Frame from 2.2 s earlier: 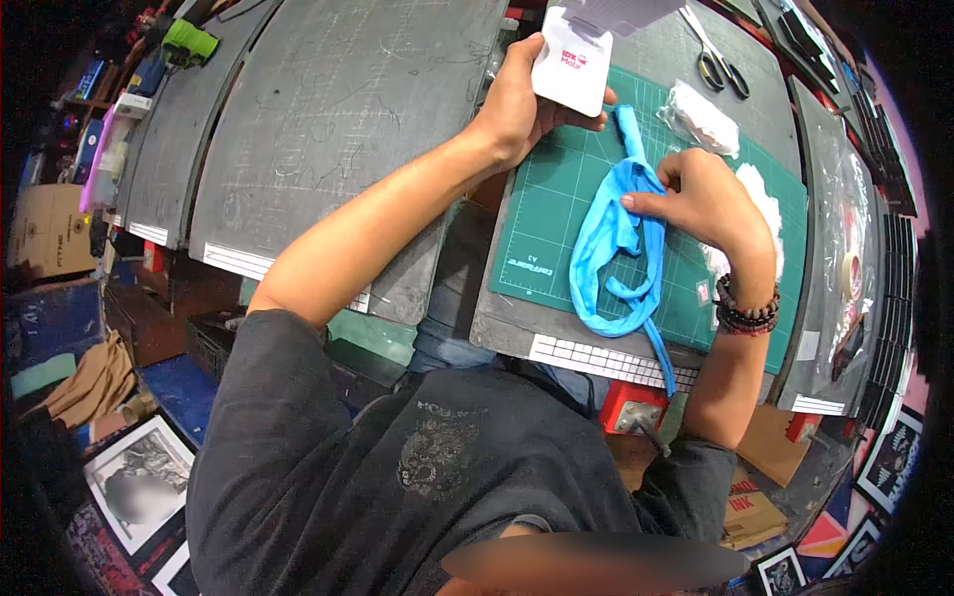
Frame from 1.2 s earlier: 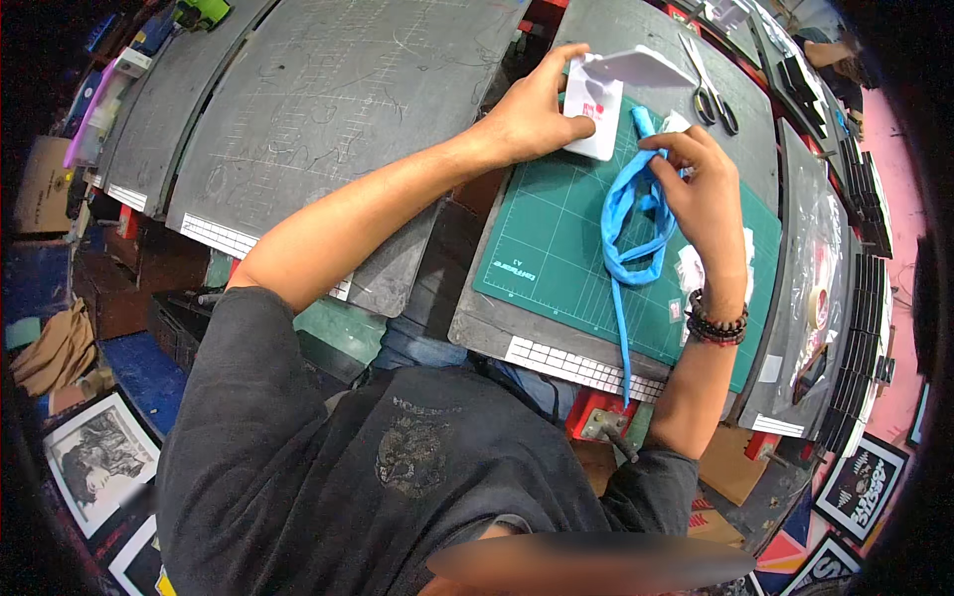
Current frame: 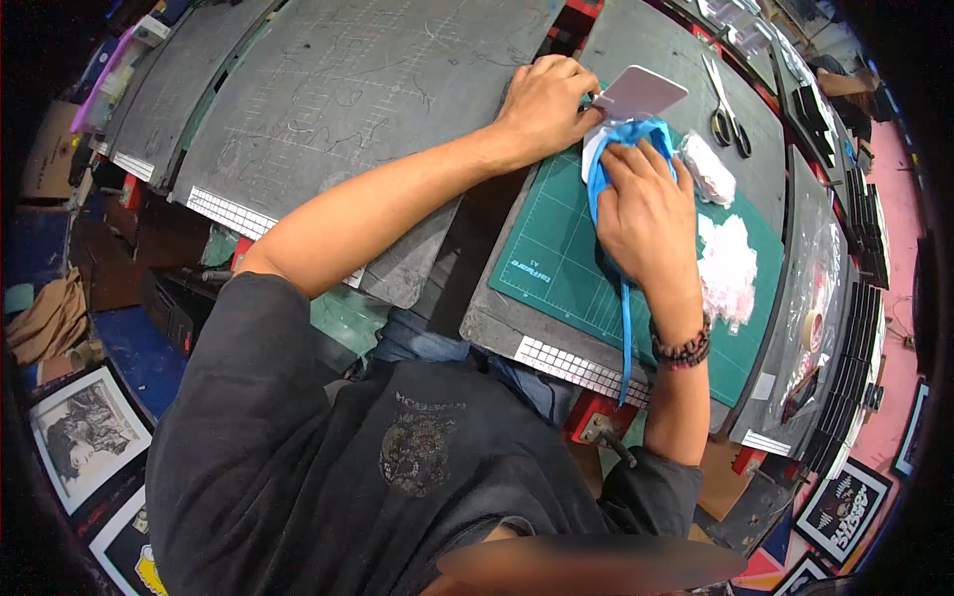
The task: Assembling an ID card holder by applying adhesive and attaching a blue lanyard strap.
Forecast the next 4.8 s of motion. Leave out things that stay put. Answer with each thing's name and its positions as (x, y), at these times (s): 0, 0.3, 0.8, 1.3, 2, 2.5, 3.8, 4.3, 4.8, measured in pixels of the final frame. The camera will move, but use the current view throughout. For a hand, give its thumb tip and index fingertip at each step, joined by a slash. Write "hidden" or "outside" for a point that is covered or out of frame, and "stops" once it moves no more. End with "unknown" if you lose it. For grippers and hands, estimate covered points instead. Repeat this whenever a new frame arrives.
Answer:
white folding phone stand with red logo: (619, 110) (618, 109) (622, 108) (632, 123) (635, 122) (639, 126) (632, 120) stops
blue cloth strip: (605, 182) (606, 172) (613, 155) (613, 160) (615, 165) (613, 161) (615, 170) (617, 177) (622, 181)
left hand: (597, 115)/(594, 90) (594, 115)/(590, 91) (598, 117)/(591, 91) (610, 126)/(601, 100) (612, 116)/(603, 95) (612, 126)/(607, 101) (611, 115)/(603, 96) stops
right hand: (613, 183)/(614, 153) (609, 182)/(613, 152) (612, 181)/(618, 147) (619, 187)/(623, 145) (609, 199)/(620, 159) (607, 196)/(619, 156) (613, 208)/(618, 163) stops

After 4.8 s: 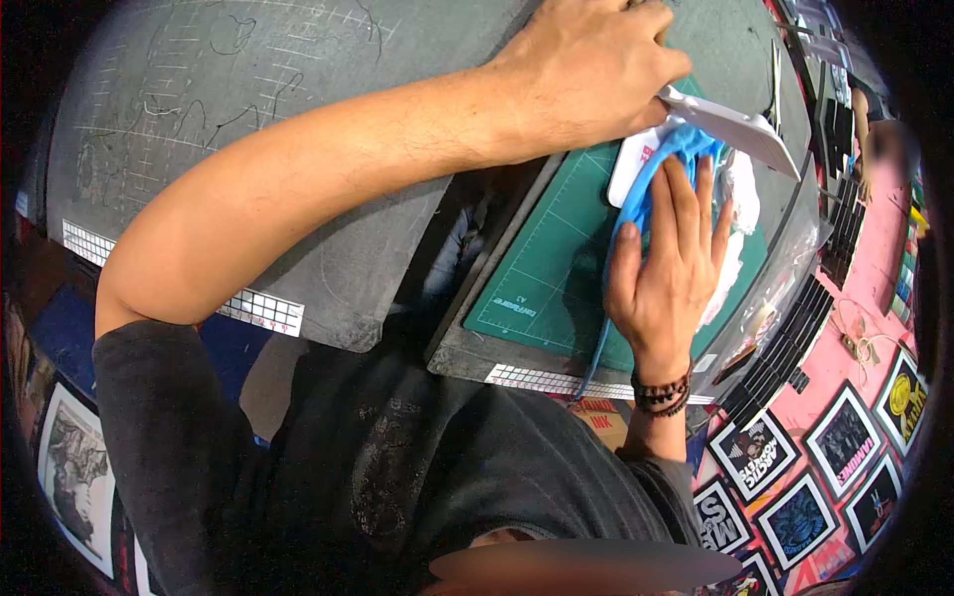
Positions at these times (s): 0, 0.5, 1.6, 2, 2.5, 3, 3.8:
blue cloth strip: (647, 182) (652, 185) (656, 172) (643, 190) (644, 191) (634, 179) (656, 164)

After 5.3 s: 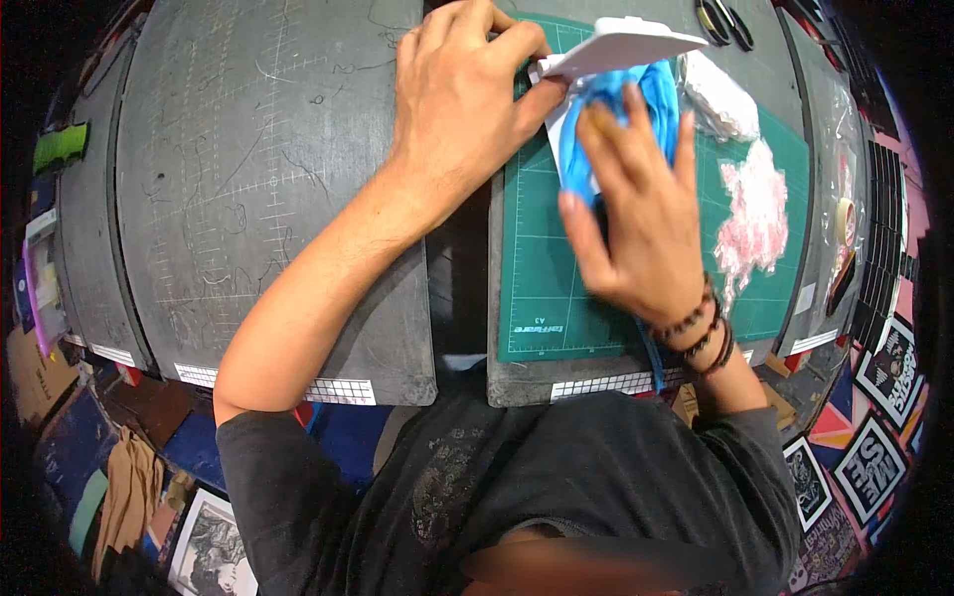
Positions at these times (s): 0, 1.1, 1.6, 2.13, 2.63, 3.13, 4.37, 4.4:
white folding phone stand with red logo: (596, 63) (595, 73) (599, 71) (597, 68) (596, 73) (595, 77) stops
blue cloth strip: (587, 131) (599, 132) (600, 138) (584, 140) (598, 150) (592, 193) (600, 291) (600, 291)
right hand: (578, 201)/(582, 132) (585, 214)/(588, 141) (606, 214)/(600, 146) (593, 200)/(586, 129) (609, 193)/(601, 123) (605, 231)/(599, 167) (638, 128)/(630, 113) (640, 129)/(632, 113)

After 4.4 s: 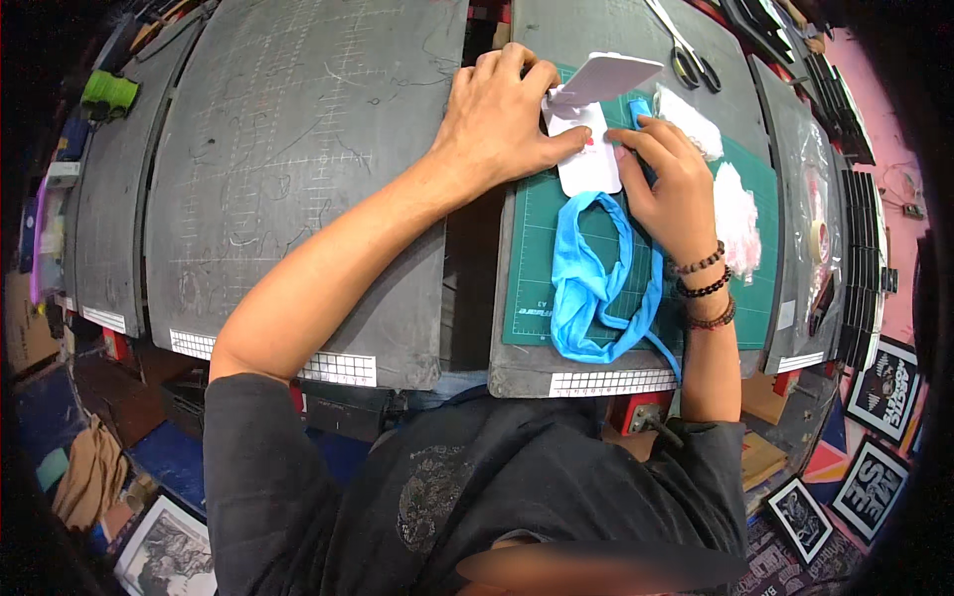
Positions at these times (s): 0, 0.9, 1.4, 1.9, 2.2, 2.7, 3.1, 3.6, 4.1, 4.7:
left hand: (579, 138)/(548, 77) (567, 127)/(543, 82) (579, 136)/(553, 76) (565, 109)/(549, 77) (578, 108)/(565, 79) (574, 108)/(557, 89) stops
right hand: (625, 151)/(619, 138) (622, 168)/(625, 153) (619, 170)/(621, 154) (613, 174)/(621, 151) (619, 166)/(626, 148) (612, 163)/(614, 151) stops

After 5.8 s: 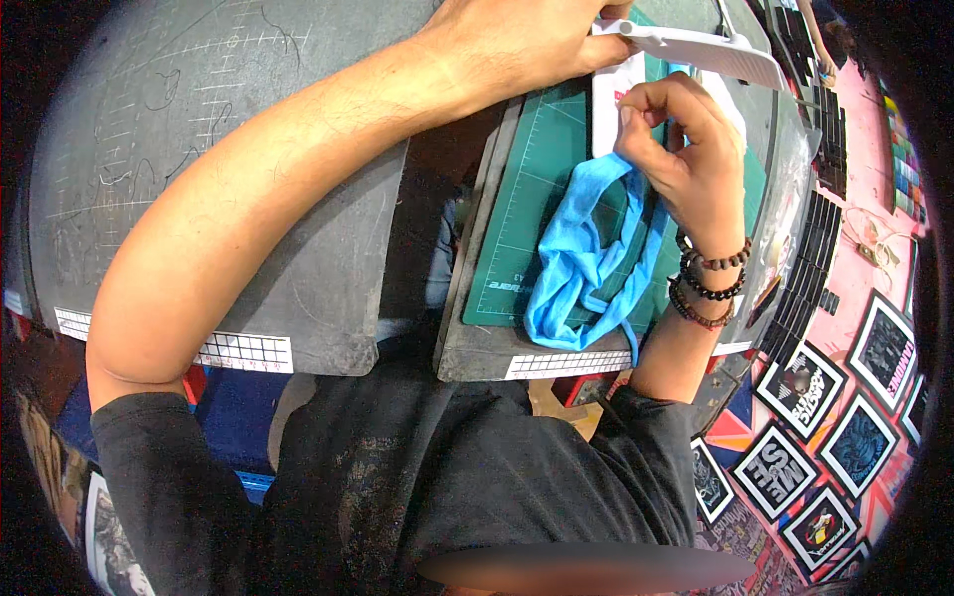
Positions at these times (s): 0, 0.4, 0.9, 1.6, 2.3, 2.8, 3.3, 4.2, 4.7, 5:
white folding phone stand with red logo: (634, 66) (628, 64) (630, 67) (630, 66) (625, 67) (630, 67) (628, 67) (611, 75) stops
left hand: (617, 39)/(601, 11) (615, 41)/(602, 13) (613, 43)/(594, 12) (610, 45)/(586, 17) (609, 47)/(582, 18) (610, 47)/(585, 17) (608, 46)/(588, 16) (601, 49)/(586, 20) (602, 48)/(593, 21) (602, 48)/(595, 23)
right hand: (625, 118)/(639, 107) (625, 116)/(627, 106) (626, 114)/(624, 104) (624, 106)/(628, 101) (632, 150)/(623, 127) (649, 131)/(640, 108) (642, 144)/(621, 117) (735, 145)/(727, 125) (633, 117)/(637, 94) (638, 120)/(638, 100)

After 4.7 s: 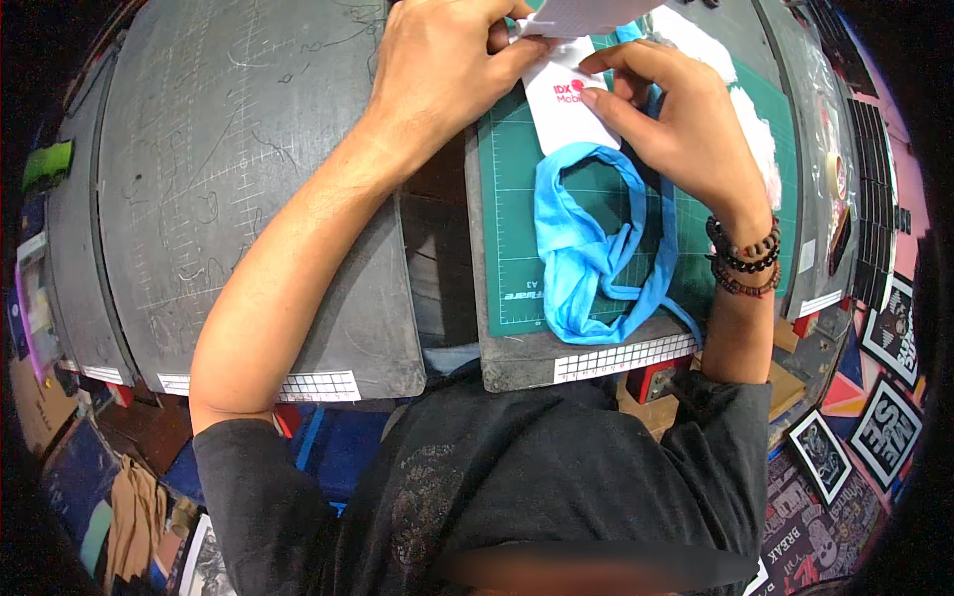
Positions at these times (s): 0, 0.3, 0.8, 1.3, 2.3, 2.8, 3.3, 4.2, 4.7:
right hand: (595, 94)/(591, 70) (601, 95)/(596, 75) (599, 94)/(601, 78) (602, 90)/(603, 79) (603, 95)/(610, 78) (600, 95)/(603, 83) (600, 97)/(598, 80) (601, 87)/(606, 76) (605, 90)/(614, 81)

